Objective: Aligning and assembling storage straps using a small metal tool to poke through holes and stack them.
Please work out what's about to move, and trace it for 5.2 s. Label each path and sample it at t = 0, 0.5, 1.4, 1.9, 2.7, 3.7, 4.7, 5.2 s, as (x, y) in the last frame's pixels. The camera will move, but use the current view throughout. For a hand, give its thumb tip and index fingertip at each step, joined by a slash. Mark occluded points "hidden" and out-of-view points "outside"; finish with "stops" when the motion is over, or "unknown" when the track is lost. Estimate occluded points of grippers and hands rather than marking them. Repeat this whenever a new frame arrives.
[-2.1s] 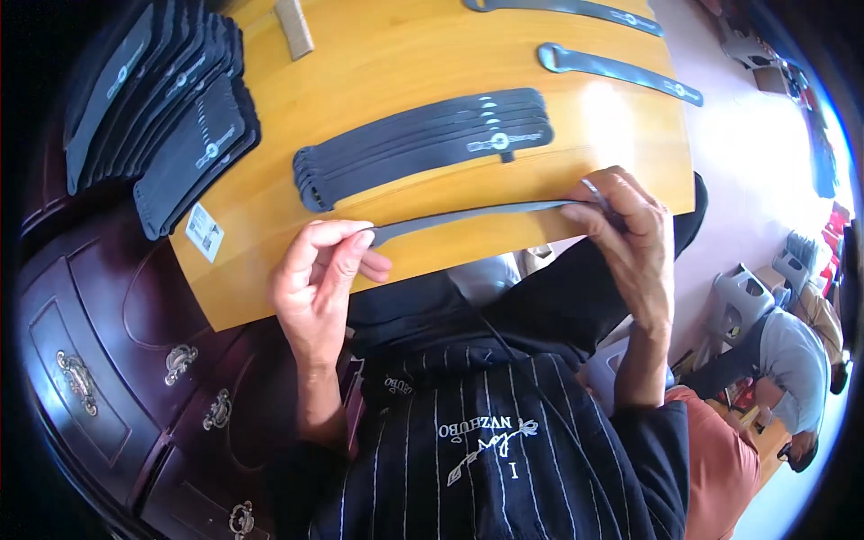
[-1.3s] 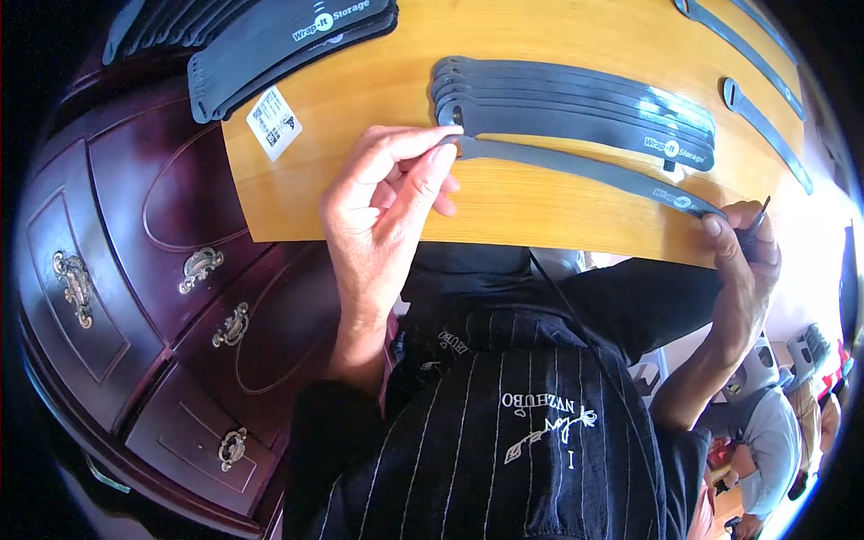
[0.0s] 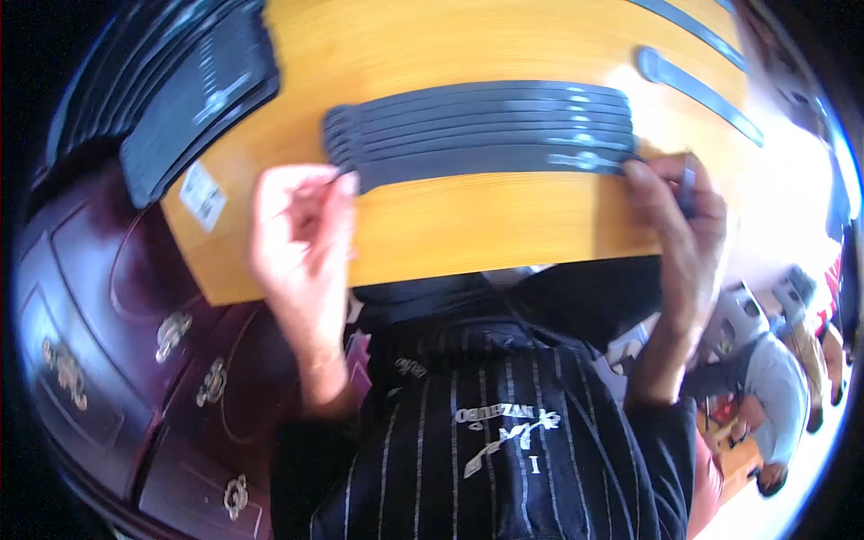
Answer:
dark gray storage strap: (489, 159) (508, 149) (497, 153) (503, 154) (503, 154) hidden hidden hidden
dark gray storage strap: (705, 94) (705, 94) (705, 94) (705, 94) (561, 259) (506, 167) (508, 161) (494, 162)
small pointed metal tool: (686, 189) (680, 173) (663, 158) (632, 135) (606, 266) (696, 194) (704, 183) (690, 183)
left hand: (349, 180)/(328, 176) (344, 176)/(320, 173) (341, 179)/(328, 181) (347, 164)/(347, 173) (494, 274)/(499, 249) (353, 192)/(336, 187) (357, 179)/(339, 188) (342, 185)/(325, 194)
right hand: (633, 170)/(639, 175) (629, 163)/(639, 173) (620, 150)/(637, 163) (610, 152)/(628, 153) (579, 269)/(598, 250) (652, 187)/(653, 186) (658, 174)/(662, 176) (639, 167)/(644, 185)

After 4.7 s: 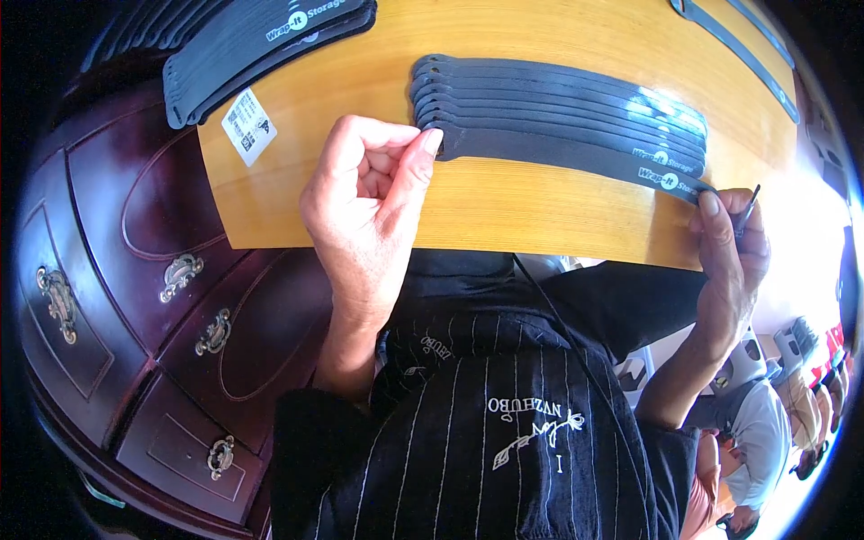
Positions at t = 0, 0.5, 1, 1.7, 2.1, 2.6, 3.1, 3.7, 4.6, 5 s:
dark gray storage strap: (743, 53) (743, 53) (743, 53) (743, 53) (743, 53) (743, 53) (748, 62) (647, 253) (584, 203) (581, 181)
small pointed metal tool: (745, 215) (735, 211) (726, 200) (716, 190) (728, 192) (708, 190) (758, 78) (674, 273) (719, 249) (734, 237)
left hand: (434, 139)/(414, 143) (415, 143)/(395, 147) (417, 135)/(394, 141) (414, 137)/(391, 143) (430, 140)/(408, 141) (474, 150)/(460, 146) (491, 146)/(486, 149) (556, 229)/(558, 185) (431, 186)/(433, 163) (431, 164)/(413, 145)
right hand: (707, 198)/(709, 201) (695, 188)/(694, 205) (686, 179)/(691, 192) (680, 174)/(688, 185) (686, 178)/(694, 182) (669, 174)/(679, 189) (742, 80)/(749, 76) (652, 264)/(670, 251) (678, 243)/(680, 236) (690, 231)/(696, 226)

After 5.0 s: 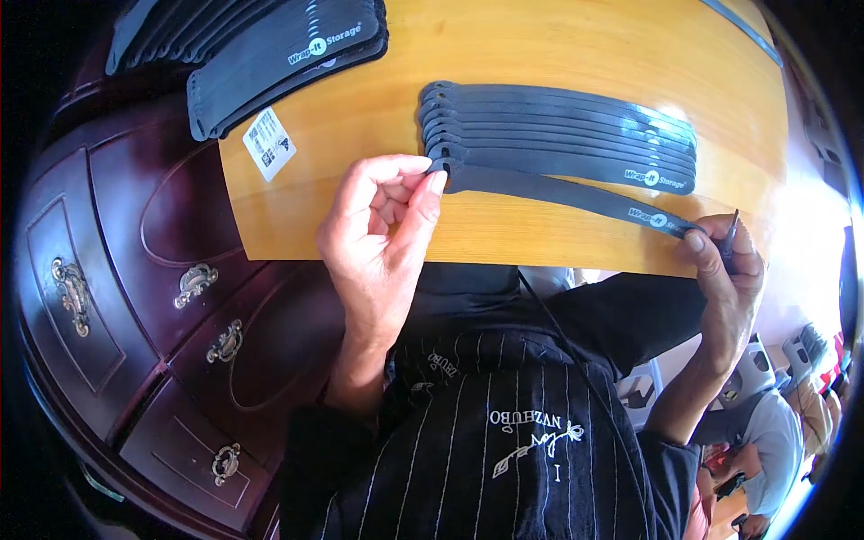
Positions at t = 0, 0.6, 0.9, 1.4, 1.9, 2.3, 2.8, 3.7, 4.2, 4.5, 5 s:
dark gray storage strap: (578, 194) (569, 186) (575, 183) (576, 175) stops
dark gray storage strap: (740, 23) (740, 23) (740, 23) (740, 23) (740, 23) (740, 23) (740, 23) (740, 23) (740, 23) (719, 9) (680, 100)
small pointed metal tool: (729, 239) (727, 225) (730, 227) (718, 216) (715, 209) (710, 202) (707, 198) (722, 207) (648, 178) (729, 17) (738, 260)
left hand: (438, 182)/(422, 164) (436, 175)/(420, 168) (443, 172)/(425, 161) (427, 167)/(408, 162) (424, 168)/(403, 162) (424, 167)/(401, 163) (422, 167)/(402, 160) (422, 153)/(418, 155) (430, 147)/(442, 165) (440, 158)/(453, 170) (523, 243)/(520, 195)
right hand: (686, 237)/(692, 232) (687, 222)/(692, 217) (693, 218)/(695, 216) (679, 200)/(688, 213) (674, 197)/(683, 204) (671, 193)/(682, 206) (671, 189)/(685, 202) (688, 196)/(690, 207) (619, 184)/(637, 208) (722, 15)/(727, 15) (708, 237)/(720, 224)

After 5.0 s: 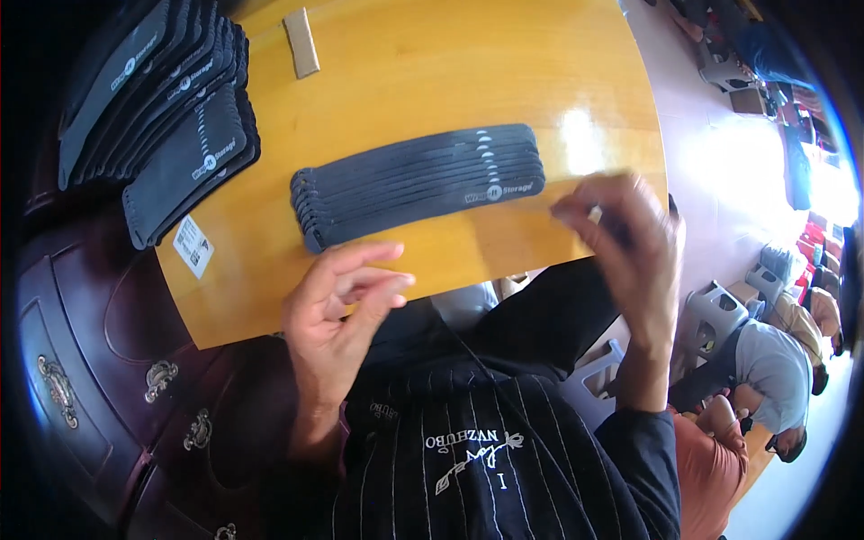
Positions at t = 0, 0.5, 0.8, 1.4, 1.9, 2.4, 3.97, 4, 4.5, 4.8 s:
dark gray storage strap: (505, 103) (443, 280) (435, 265) (414, 232) (409, 227) (414, 224) (421, 217) (420, 218) hidden hidden
small pointed metal tool: (607, 223) (562, 255) (586, 238) (598, 206) (595, 198) (602, 195) (591, 175) (591, 174) (586, 191) (538, 148)
left hand: (396, 283)/(382, 245) (343, 292)/(342, 280) (325, 285)/(335, 268) (320, 255)/(307, 246) (321, 251)/(308, 249) (327, 246)/(314, 247) (321, 245)/(307, 248) (323, 244)/(309, 248) (343, 278)/(313, 227) (419, 242)/(405, 158)
right hand: (567, 216)/(576, 200) (532, 267)/(546, 252) (551, 251)/(561, 245) (554, 220)/(566, 218) (552, 212)/(565, 211) (557, 205)/(568, 206) (538, 193)/(559, 193) (538, 193)/(561, 194) (531, 188)/(547, 215) (501, 149)/(514, 199)

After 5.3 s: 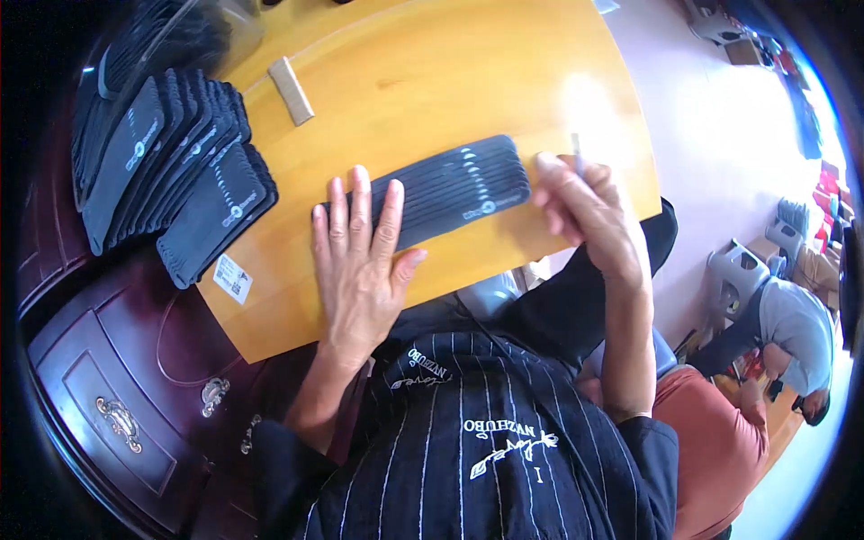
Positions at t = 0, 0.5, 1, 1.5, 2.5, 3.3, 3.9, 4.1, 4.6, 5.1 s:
overlapping stack of dark gray storage straps: (425, 197) (425, 197) (425, 197) (429, 196) (448, 315) (467, 195) (516, 112) (487, 117) (455, 113) (451, 116)
small pointed metal tool: (578, 155) (614, 151) hidden hidden hidden (629, 193) (648, 163) (622, 147) (592, 116) (585, 110)
small tan cardboard strip: (290, 90) (290, 90) (290, 90) (290, 90) (290, 90) (290, 90) (305, 114) (315, 143) (293, 146) (293, 146)
left hand: (425, 249)/(398, 181) (552, 175)/(546, 112) (391, 229)/(354, 169) (400, 228)/(357, 169) (295, 252)/(330, 243) (300, 143)/(340, 156) (358, 168)/(333, 137) (354, 205)/(338, 167) (362, 188)/(307, 160) (364, 193)/(312, 166)
right hand: (544, 158)/(541, 204) (583, 147)/(576, 179) (514, 158)/(530, 133) (489, 157)/(519, 159) (518, 355)/(557, 344) (586, 174)/(573, 170) (619, 133)/(612, 136) (589, 120)/(586, 133) (551, 94)/(555, 112) (545, 96)/(547, 106)

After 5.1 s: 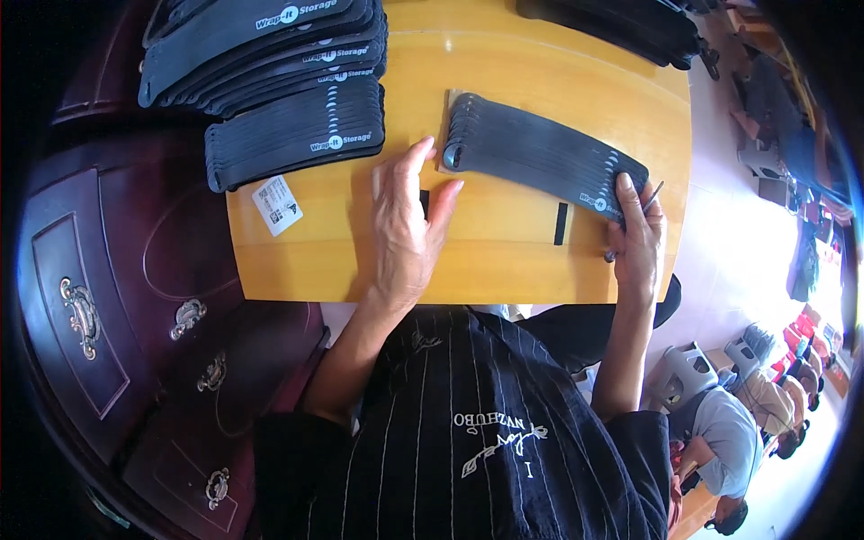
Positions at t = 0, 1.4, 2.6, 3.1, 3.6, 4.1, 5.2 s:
overlapping stack of dark gray storage straps: (547, 154) (546, 161) (541, 148) (586, 151) (571, 237) (564, 295) (534, 293)
small pointed metal tool: (649, 201) (643, 202) (639, 189) (663, 237) (637, 304) hidden hidden
left hand: (453, 184)/(429, 138) (459, 189)/(434, 141) (433, 170)/(424, 128) (460, 111)/(458, 94) (499, 185)/(499, 153) (504, 216)/(512, 193) (457, 235)/(472, 213)
right hand: (625, 176)/(623, 184) (621, 176)/(614, 181) (615, 164)/(602, 175) (652, 208)/(637, 211) (619, 283)/(605, 274) (722, 345)/(730, 308) (725, 305)/(724, 266)

